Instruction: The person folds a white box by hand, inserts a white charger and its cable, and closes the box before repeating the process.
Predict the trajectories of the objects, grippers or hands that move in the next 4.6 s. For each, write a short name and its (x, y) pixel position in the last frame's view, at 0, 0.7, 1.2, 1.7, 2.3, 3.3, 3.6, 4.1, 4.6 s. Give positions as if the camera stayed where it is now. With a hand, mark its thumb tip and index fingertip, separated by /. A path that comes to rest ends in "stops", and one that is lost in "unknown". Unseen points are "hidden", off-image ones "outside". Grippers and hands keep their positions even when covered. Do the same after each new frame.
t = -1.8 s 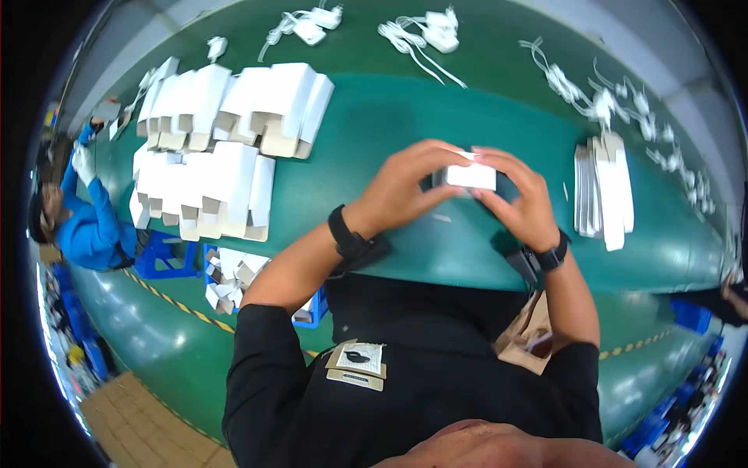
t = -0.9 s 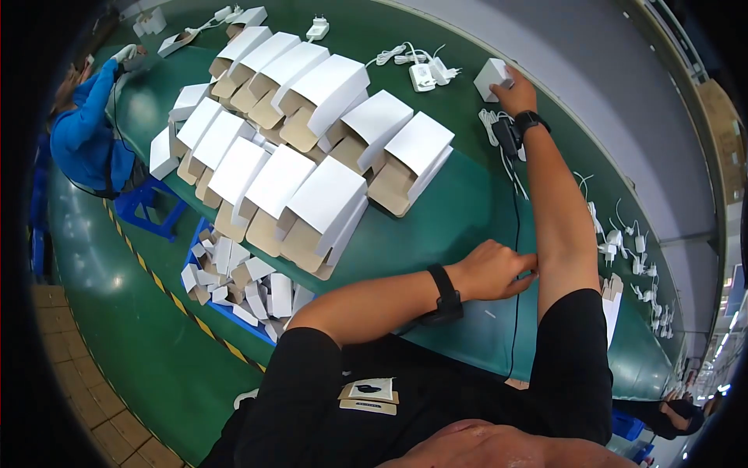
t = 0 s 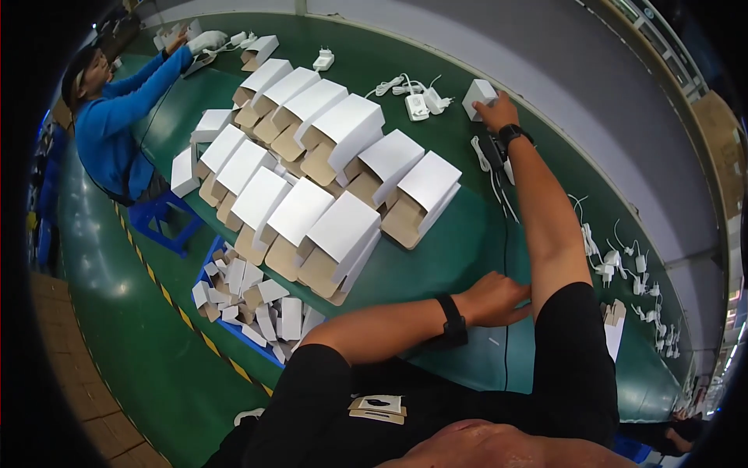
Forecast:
small white cardboard box: (479, 99) (518, 121) stops
white cardboard box: hidden (620, 335) (627, 359) (536, 293) (540, 322) (535, 335) (535, 337) (528, 333) (560, 317)
left hand: (530, 305)/(530, 296) (525, 285)/(518, 283) (548, 299)/(544, 289) (566, 307)/(569, 276) (558, 337)/(561, 276) (556, 319)/(560, 280) (549, 330)/(565, 296) (552, 314)/(557, 295) (555, 315)/(575, 287)
right hand: (477, 97)/(498, 91) (599, 350)/(613, 340) (621, 362)/(625, 356) (588, 326)/(598, 308) (566, 339)/(570, 318) (572, 324)/(569, 313) (570, 319)/(567, 310) (566, 322)/(561, 307) (571, 293)/(560, 283)

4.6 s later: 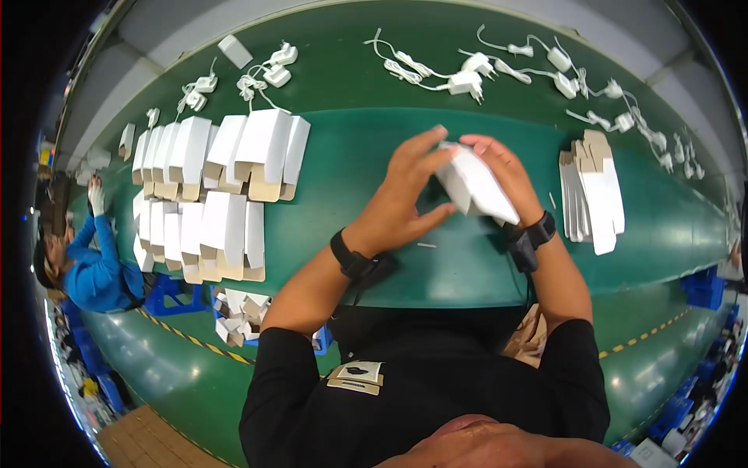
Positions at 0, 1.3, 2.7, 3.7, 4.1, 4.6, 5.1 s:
white cardboard box: (475, 184) (258, 54) stops
white cardboard box: hidden (616, 199) (416, 208) (477, 234) (472, 224) (478, 233) (469, 219)
left hand: (449, 187)/(444, 140) (356, 75)/(320, 74) (417, 185)/(438, 178) (474, 178)/(482, 172) (477, 192)/(468, 158) (480, 202)/(475, 168) (464, 174)/(466, 158)
right hand: (484, 147)/(465, 142) (621, 215)/(630, 198) (482, 211)/(477, 202) (511, 198)/(504, 180) (506, 186)/(496, 172) (503, 197)/(496, 183) (488, 197)/(483, 176)

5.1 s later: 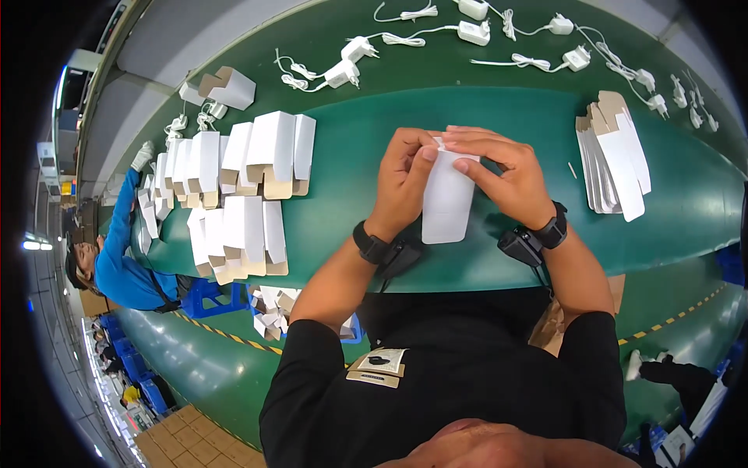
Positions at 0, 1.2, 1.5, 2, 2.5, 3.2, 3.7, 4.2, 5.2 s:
white cardboard box: (449, 192) (306, 70) stops
white cardboard box: hidden (465, 121) (415, 174) (467, 175) (476, 197) (497, 203) (494, 202) (463, 118) (409, 30)
left hand: (435, 151)/(435, 135) (488, 163)/(455, 91) (431, 172)/(449, 113) (454, 169)/(425, 101) (456, 179)/(446, 128) (477, 189)/(472, 137) (465, 170)/(461, 139) (421, 106)/(421, 95) (504, 162)/(507, 111)
right hand: (463, 168)/(453, 148) (534, 162)/(530, 138) (475, 152)/(468, 129) (491, 169)/(488, 124) (484, 180)/(479, 145) (500, 160)/(491, 152) (491, 172)/(475, 154) (572, 141)/(577, 100) (579, 189)/(575, 171)

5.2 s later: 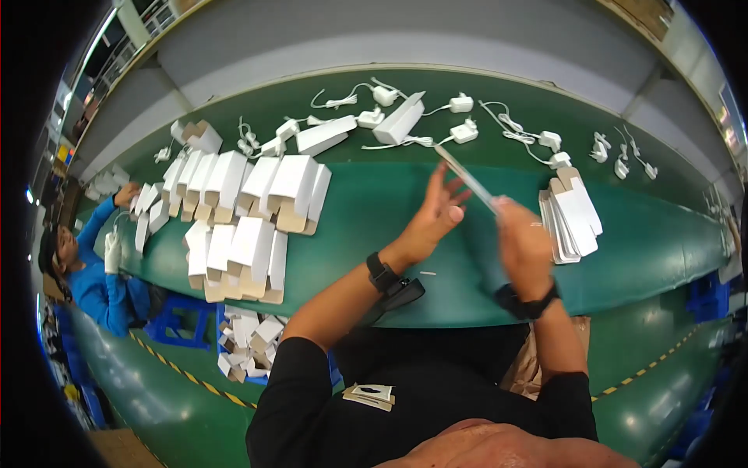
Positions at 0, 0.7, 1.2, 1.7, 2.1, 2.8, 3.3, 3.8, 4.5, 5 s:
white cardboard box: (470, 181) (458, 222) (473, 227) (504, 236) (505, 231) (504, 215) (425, 100) (410, 89) stops
white cardboard box: hidden hidden hidden hidden hidden hidden (607, 209) (612, 181) (505, 219) (493, 229)
left hand: (459, 202)/(463, 173) (451, 217)/(448, 184) (453, 210)/(450, 186) (476, 229)/(468, 187) (489, 221)/(487, 190) (488, 195)/(474, 170) (412, 111)/(416, 114) (513, 190)/(510, 176) (504, 215)/(497, 183) (493, 198)/(482, 178)
right hand: (511, 219)/(507, 207) (478, 223)/(473, 203) (485, 204)/(477, 191) (499, 206)/(493, 199) (509, 209)/(497, 200) (556, 200)/(551, 171) (599, 233)/(608, 217) (614, 214)/(619, 203) (531, 219)/(524, 204) (520, 196)/(507, 194)

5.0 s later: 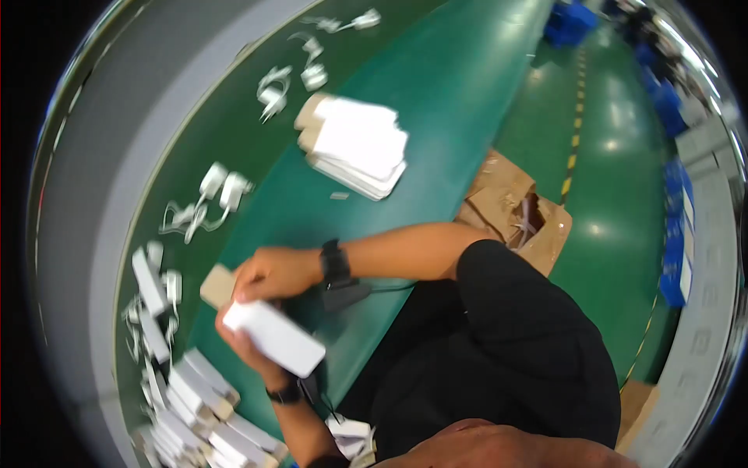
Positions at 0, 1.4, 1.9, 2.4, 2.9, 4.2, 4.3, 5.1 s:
white cardboard box: (269, 333) (274, 334) (265, 348) (281, 318) (169, 264) (145, 315) stops
white cardboard box: hidden hidden hidden hidden (381, 97) (244, 247) (244, 245) (325, 288)
left hand: (238, 326)/(228, 296) (296, 286)/(264, 261) (281, 291)/(254, 269) (259, 272)/(243, 259) (180, 265)/(181, 279) (271, 289)/(222, 243) (272, 290)/(230, 238) (295, 285)/(258, 251)
right hand: (247, 297)/(245, 297) (289, 247)/(279, 248) (292, 260)/(277, 260) (292, 237)/(277, 235) (398, 106)/(398, 87) (289, 287)/(273, 281) (290, 277)/(272, 269) (314, 247)/(297, 236)

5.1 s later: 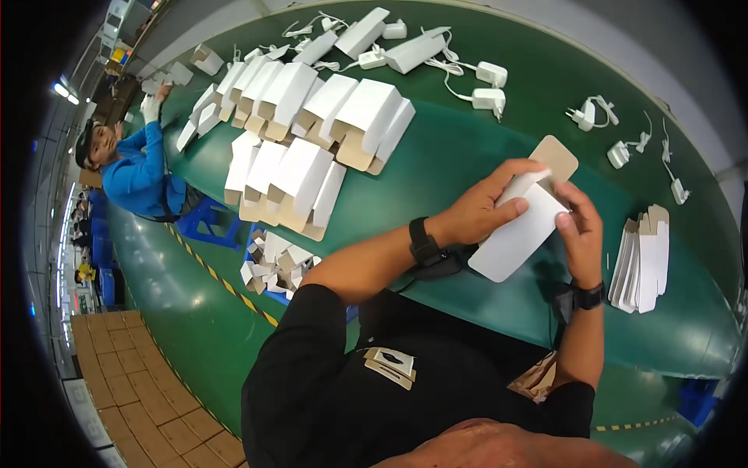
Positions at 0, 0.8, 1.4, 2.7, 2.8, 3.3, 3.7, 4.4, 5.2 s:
white cardboard box: (520, 225) (519, 241) (513, 236) (506, 81) stops
white cardboard box: hidden hidden hidden (634, 196) (590, 171) (549, 234) (543, 237) (560, 261) (570, 268)
left hand: (523, 201)/(529, 158) (527, 224)/(537, 180) (521, 203)/(531, 174) (573, 185)/(565, 130) (580, 209)/(575, 149) (555, 241)/(564, 195) (550, 205)/(543, 167) (566, 232)/(564, 188) (576, 239)/(583, 215)
right hand: (555, 208)/(554, 190) (557, 211)/(552, 203) (548, 212)/(538, 194) (627, 238)/(631, 230) (583, 229)/(591, 211) (577, 240)/(575, 224) (570, 222)/(567, 196) (592, 231)/(587, 219) (598, 242)/(593, 229)

